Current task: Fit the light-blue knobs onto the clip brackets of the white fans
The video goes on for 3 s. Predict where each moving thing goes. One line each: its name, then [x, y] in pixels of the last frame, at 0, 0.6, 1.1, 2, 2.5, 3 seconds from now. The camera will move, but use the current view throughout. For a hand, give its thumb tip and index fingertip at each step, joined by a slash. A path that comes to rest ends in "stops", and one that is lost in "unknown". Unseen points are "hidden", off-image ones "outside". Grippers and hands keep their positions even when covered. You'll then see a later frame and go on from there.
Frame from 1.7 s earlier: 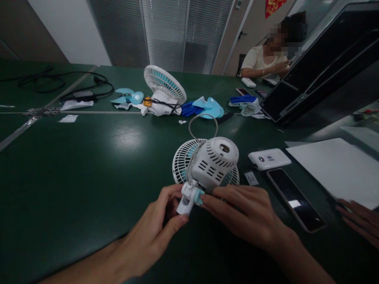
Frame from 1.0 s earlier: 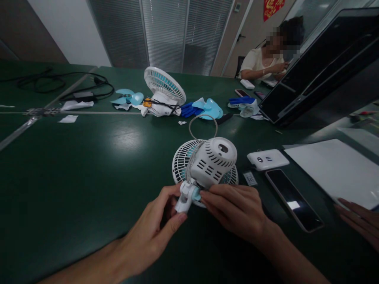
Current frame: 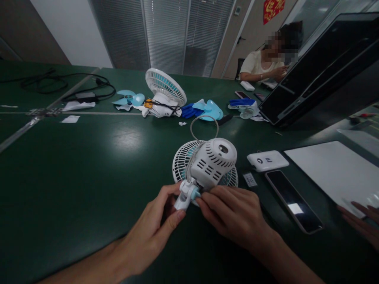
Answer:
right hand: [204, 202]/[204, 203] [204, 198]/[203, 196] [206, 200]/[204, 198] [203, 201]/[198, 200] [213, 213]/[198, 203] [204, 201]/[200, 198]

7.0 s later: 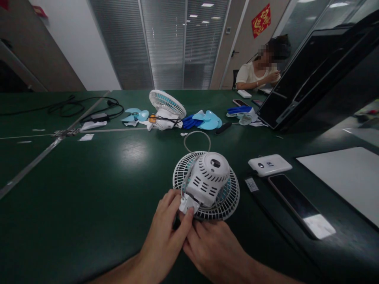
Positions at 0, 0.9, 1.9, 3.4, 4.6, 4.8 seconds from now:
light-blue knob: hidden [209, 228] [197, 215] [190, 202] [187, 203] [186, 203]
white clip bracket: hidden [174, 221] [181, 208] [182, 210] [178, 210] [177, 210]
left hand: [193, 209]/[197, 202] [181, 229]/[174, 206] [177, 209]/[182, 199] [180, 214]/[183, 195] stops
right hand: [187, 236]/[182, 226] [213, 232]/[211, 224] [203, 219]/[196, 209] [206, 212]/[192, 207] [212, 227]/[192, 215] [209, 227]/[191, 214]

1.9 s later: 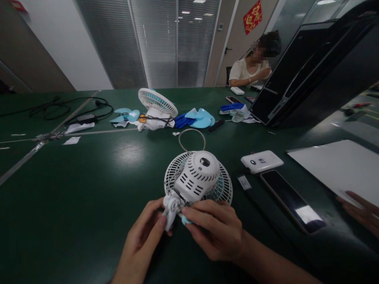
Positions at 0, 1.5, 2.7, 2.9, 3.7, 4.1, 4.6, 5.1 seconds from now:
light-blue knob: [186, 219] [178, 206] [175, 208] stops
left hand: [166, 214]/[172, 202] [169, 219]/[173, 198] stops
right hand: [193, 223]/[184, 214] [195, 216]/[181, 211] [200, 232]/[181, 219] [197, 232]/[180, 219] [196, 233]/[179, 220] [186, 218]/[182, 217] [193, 221]/[181, 213] [186, 216]/[183, 215]

